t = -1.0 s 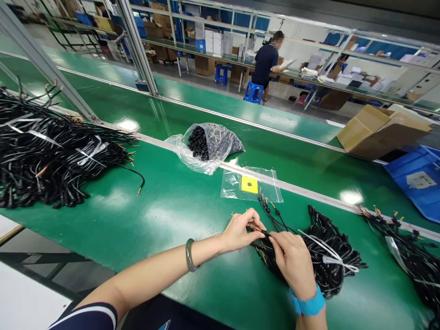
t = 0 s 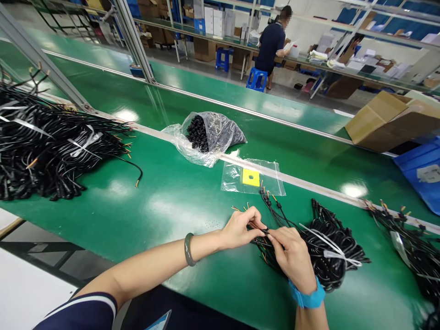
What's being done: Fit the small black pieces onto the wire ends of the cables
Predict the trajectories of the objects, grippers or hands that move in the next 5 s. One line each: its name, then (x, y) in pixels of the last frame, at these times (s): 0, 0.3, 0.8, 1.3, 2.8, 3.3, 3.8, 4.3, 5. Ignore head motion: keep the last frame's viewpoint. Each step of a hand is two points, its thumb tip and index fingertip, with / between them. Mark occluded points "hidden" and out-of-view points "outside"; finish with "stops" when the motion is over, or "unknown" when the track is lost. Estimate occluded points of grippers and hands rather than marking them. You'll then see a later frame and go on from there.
small black sleeve piece: hidden hidden hidden hidden (205, 145) (242, 175) (244, 178) (242, 194) (248, 203)
left hand: (267, 236)/(257, 225) (270, 238)/(262, 227) (268, 234)/(260, 218) (270, 233)/(262, 218) (206, 145)/(206, 143) (240, 176)/(245, 177) (242, 180)/(243, 185) (240, 197)/(243, 197) (248, 208)/(250, 205)
right hand: (271, 234)/(265, 238) (270, 235)/(266, 242) (274, 233)/(269, 232) (274, 232)/(268, 230) (262, 226)/(259, 222) (264, 226)/(259, 223) (262, 225)/(257, 223) (267, 226)/(260, 223) (267, 227)/(261, 224)

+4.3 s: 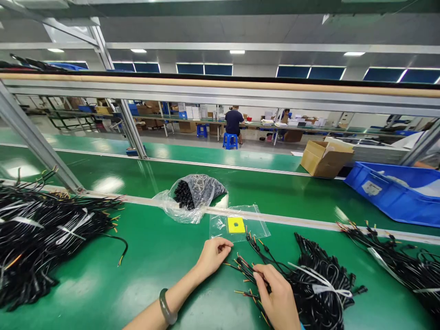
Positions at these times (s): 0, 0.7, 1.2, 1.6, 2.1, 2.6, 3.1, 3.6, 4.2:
small black sleeve piece: (232, 245) (238, 253) (237, 258) (237, 261) stops
left hand: (231, 248)/(234, 248) (239, 259)/(241, 255) (239, 254)/(235, 258) (239, 259)/(234, 261) (239, 262)/(239, 261) (239, 262)/(239, 259) (240, 265)/(240, 261) (240, 267)/(239, 264) (240, 266)/(240, 264)
right hand: (258, 273)/(253, 273) (259, 276)/(254, 274) (256, 279)/(252, 280) (256, 279)/(252, 278) (257, 281)/(252, 281) (259, 280)/(253, 281) stops

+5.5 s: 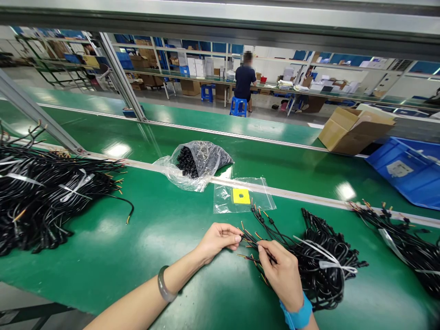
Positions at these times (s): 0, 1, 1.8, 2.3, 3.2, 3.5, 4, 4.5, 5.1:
black cable with stripped wire ends: (256, 244) (253, 250) (255, 252) (260, 249) (260, 251) (262, 248) (265, 239) (267, 229) hidden
small black sleeve piece: (242, 236) (248, 246) (252, 250) (255, 247) (256, 249) (256, 245) (257, 233) hidden hidden
left hand: (244, 238)/(243, 235) (250, 251)/(249, 248) (255, 253)/(254, 256) (255, 252)/(254, 245) (259, 254)/(257, 247) (257, 251)/(251, 231) (253, 244)/(250, 226) (246, 233)/(241, 219) (224, 207)/(223, 199)
right hand: (261, 247)/(256, 247) (258, 250)/(254, 255) (257, 250)/(254, 258) (261, 251)/(256, 248) (260, 249)/(256, 256) (263, 249)/(258, 244) (267, 240)/(262, 237) (282, 233)/(277, 224) (266, 243)/(266, 241)

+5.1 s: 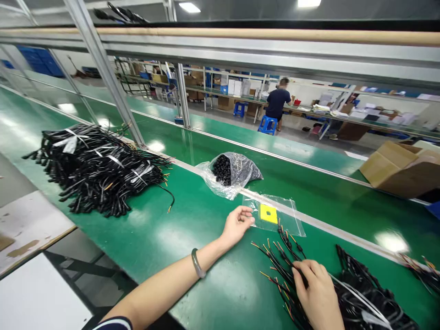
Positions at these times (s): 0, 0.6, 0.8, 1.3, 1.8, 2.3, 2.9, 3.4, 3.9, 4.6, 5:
black cable with stripped wire ends: hidden hidden hidden hidden (289, 264) (285, 265) (284, 268) (284, 269) (285, 271) stops
small black sleeve piece: hidden (226, 179) (237, 187) (261, 212) (261, 214) (273, 244) (272, 246) (276, 255) (280, 264) (280, 267) (281, 268)
left hand: (252, 219)/(251, 211) (227, 180)/(227, 178) (236, 188)/(238, 185) (262, 214)/(263, 218) (261, 216)/(264, 219) (275, 244)/(274, 243) (276, 249)/(273, 245) (280, 263)/(277, 251) (282, 267)/(280, 263) (279, 269)/(281, 267) (281, 271)/(282, 269)
right hand: (293, 269)/(292, 266) (292, 268)/(289, 265) (292, 267)/(287, 266) (293, 269)/(287, 268) (293, 267)/(287, 266) (291, 268)/(286, 268) (290, 270)/(285, 271) (289, 269)/(286, 269) (290, 271)/(284, 272) (288, 273)/(282, 273) (287, 272)/(281, 276)

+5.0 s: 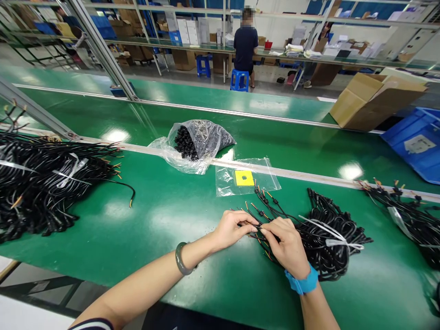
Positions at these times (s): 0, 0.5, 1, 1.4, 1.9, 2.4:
left hand: (259, 229)/(260, 226) (262, 231)/(264, 231) (261, 227)/(261, 224) (260, 227)/(262, 227) (262, 229)/(264, 229) (261, 229)/(258, 205)

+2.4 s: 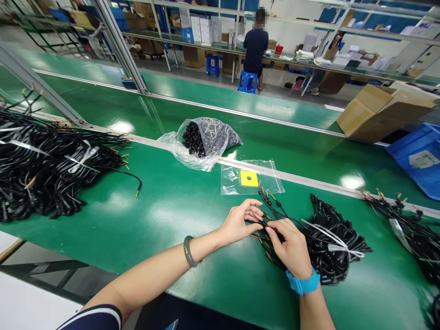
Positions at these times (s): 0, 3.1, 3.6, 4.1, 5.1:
small black sleeve piece: hidden hidden hidden (196, 191) (244, 176)
left hand: (263, 229)/(261, 205) (207, 182)/(207, 174) (184, 170)/(185, 165) (197, 193)/(199, 189) (240, 182)/(242, 187)

